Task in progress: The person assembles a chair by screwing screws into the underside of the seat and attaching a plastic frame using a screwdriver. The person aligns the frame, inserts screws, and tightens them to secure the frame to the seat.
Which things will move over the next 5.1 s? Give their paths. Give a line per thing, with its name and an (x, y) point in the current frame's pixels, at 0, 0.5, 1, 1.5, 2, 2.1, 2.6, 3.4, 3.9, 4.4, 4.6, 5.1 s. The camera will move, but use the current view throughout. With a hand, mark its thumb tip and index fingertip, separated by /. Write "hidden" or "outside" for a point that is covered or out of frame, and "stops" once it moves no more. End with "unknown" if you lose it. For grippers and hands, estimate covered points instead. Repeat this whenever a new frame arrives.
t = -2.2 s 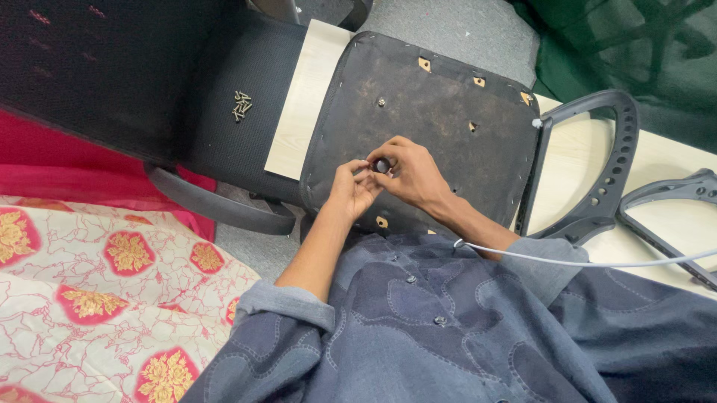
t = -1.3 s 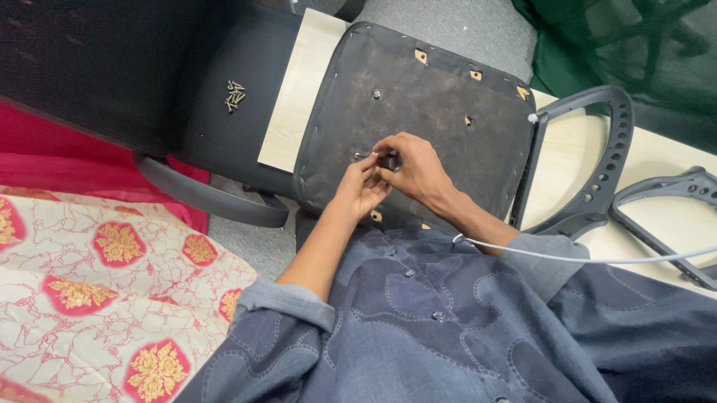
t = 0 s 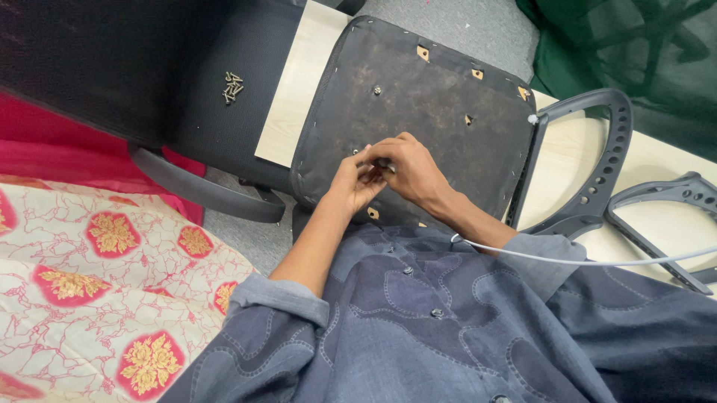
red and black screwdriver: (379, 163) (377, 162) (376, 167) (375, 161) (374, 159) (374, 159) (377, 157) (417, 149) (443, 191) (442, 207) stops
long silver screw: (355, 151) (356, 153) (358, 155) (357, 152) (358, 149) (358, 149) (359, 150) (359, 153) (361, 167) (358, 167) stops
left hand: (368, 145)/(381, 157) (362, 153)/(377, 157) (361, 160)/(376, 162) (360, 155)/(373, 156) (361, 152)/(373, 151) (359, 152)/(376, 154) (361, 155)/(371, 157) (358, 178)/(351, 162) (358, 169)/(358, 167) (356, 169)/(352, 168) (356, 165)/(351, 167) (354, 163)/(358, 164)
right hand: (381, 173)/(368, 161) (377, 171)/(365, 155) (375, 181)/(362, 162) (375, 171)/(365, 153) (374, 170)/(365, 151) (376, 170)/(363, 154) (374, 167)/(366, 149) (434, 153)/(439, 137) (471, 189)/(473, 181) (475, 205)/(471, 205) stops

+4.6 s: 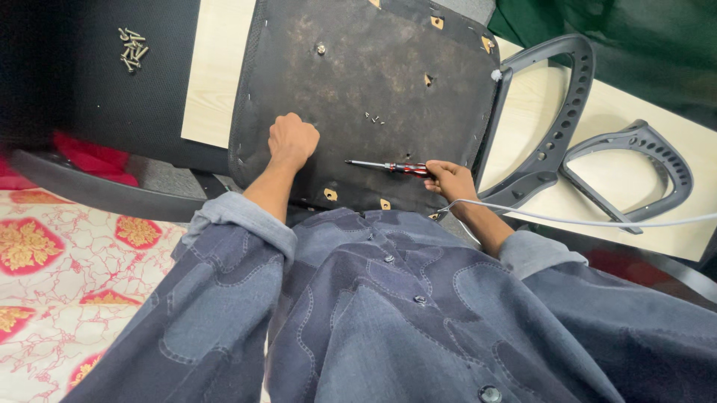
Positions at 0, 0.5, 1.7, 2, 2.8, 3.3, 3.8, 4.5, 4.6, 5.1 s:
red and black screwdriver: (398, 168) (397, 165) (398, 166) (397, 165) (396, 161) (391, 141) (358, 119) (365, 122) stops
left hand: (302, 127)/(298, 130) (302, 124)/(306, 125) (310, 135)/(309, 130) (304, 125)/(311, 126) (308, 129)/(304, 116) (305, 124)/(306, 133) (300, 129)/(301, 123) stops
right hand: (432, 164)/(427, 165) (430, 163)/(426, 164) (431, 161)/(427, 164) (430, 161)/(426, 163) (429, 156)/(425, 159) (424, 131)/(421, 128) (378, 121)/(384, 110) (390, 118)/(394, 110) stops

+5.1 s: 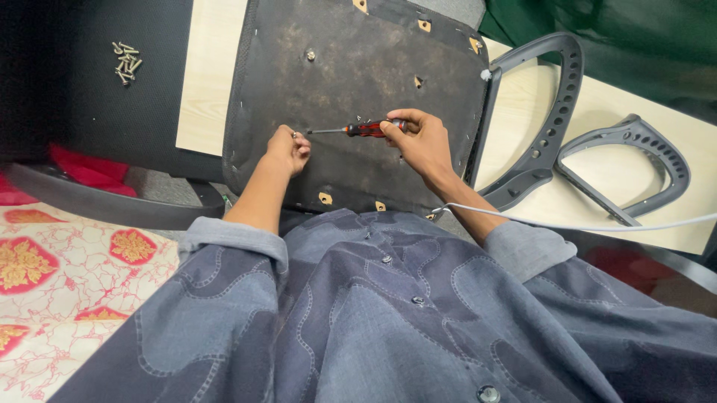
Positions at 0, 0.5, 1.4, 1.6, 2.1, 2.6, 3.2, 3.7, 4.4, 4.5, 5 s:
red and black screwdriver: (358, 130) (362, 129) (363, 128) (362, 128) (365, 125) (365, 122) (368, 147) (381, 154) (400, 163) (400, 163) (387, 162)
long silver screw: (295, 134) hidden hidden hidden (297, 126) (282, 149) (302, 160) (364, 149) (447, 115) (448, 114) (439, 110)
left hand: (296, 134)/(294, 134) (293, 127)/(283, 139) (299, 141)/(292, 141) (303, 133)/(297, 131) (301, 138)/(298, 136) (278, 151)/(288, 155) (301, 159)/(296, 144) (349, 136)/(339, 130) (297, 148)/(299, 149) (297, 148)/(300, 149) (305, 152)/(310, 151)
right hand: (385, 127)/(389, 117) (387, 124)/(392, 116) (388, 124)/(392, 115) (388, 125)/(393, 115) (390, 121)/(396, 112) (394, 120)/(399, 113) (396, 154)/(397, 149) (354, 144)/(348, 138) (427, 116)/(427, 115) (427, 120)/(428, 114) (392, 182)/(402, 162)

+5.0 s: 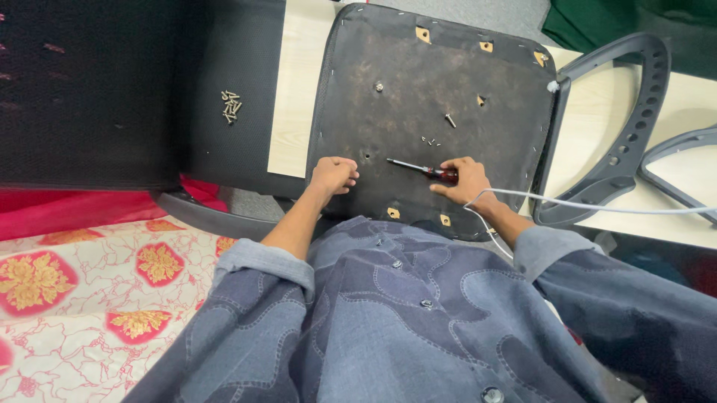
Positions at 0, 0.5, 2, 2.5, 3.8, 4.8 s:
red and black screwdriver: (430, 171) (416, 152) (408, 55) (409, 55) (400, 60) (399, 61)
long silver screw: (379, 86) (379, 86) (379, 86) (382, 77) (380, 79) (363, 80)
left hand: (350, 168)/(355, 167) (354, 187)/(356, 187) (350, 150)/(354, 150) (353, 155)/(350, 154) (358, 149)/(355, 148) (388, 65)/(406, 63)
right hand: (436, 190)/(445, 170) (432, 171)/(441, 153) (409, 56)/(412, 51) (408, 60)/(411, 52) (413, 62)/(396, 50) (388, 67)/(394, 51)

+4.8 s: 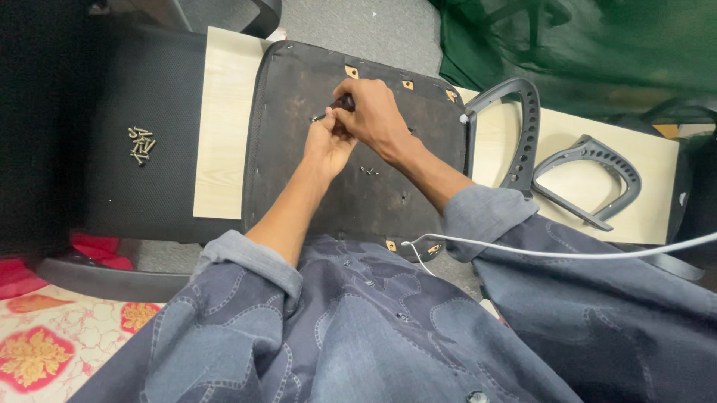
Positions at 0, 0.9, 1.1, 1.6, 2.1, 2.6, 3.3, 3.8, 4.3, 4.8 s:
red and black screwdriver: (339, 105) (334, 111) (334, 116) (339, 119) (336, 112) (337, 114) (332, 115) (327, 116) (330, 112) (337, 109)
left hand: (328, 109)/(344, 108) (326, 121)/(344, 114) (334, 127)/(344, 128) (320, 161)/(324, 164) (305, 179)/(297, 170) stops
right hand: (334, 110)/(338, 96) (320, 118)/(340, 113) (336, 120)/(337, 102) (358, 121)/(340, 114) (338, 115)/(333, 106) (329, 116)/(346, 113) (328, 107)/(343, 106) (345, 116)/(328, 113) (336, 109)/(338, 104) (324, 115)/(335, 94)

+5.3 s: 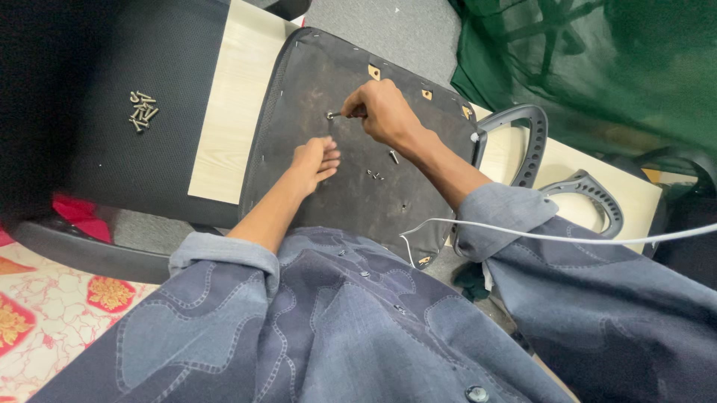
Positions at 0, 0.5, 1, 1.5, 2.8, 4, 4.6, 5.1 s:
left hand: (328, 140)/(335, 148) (347, 109)/(364, 112) (343, 112)/(359, 123) (338, 113)/(354, 113) (340, 110)/(356, 116) (335, 112)/(349, 120) (338, 113)/(353, 124) (334, 114)/(351, 126)
right hand: (369, 115)/(346, 109) (350, 112)/(359, 97) (358, 124)/(352, 107) (351, 119)/(353, 97) (352, 117)/(366, 88) (349, 131)/(347, 105) (354, 134)/(351, 107) (350, 128)/(358, 106)

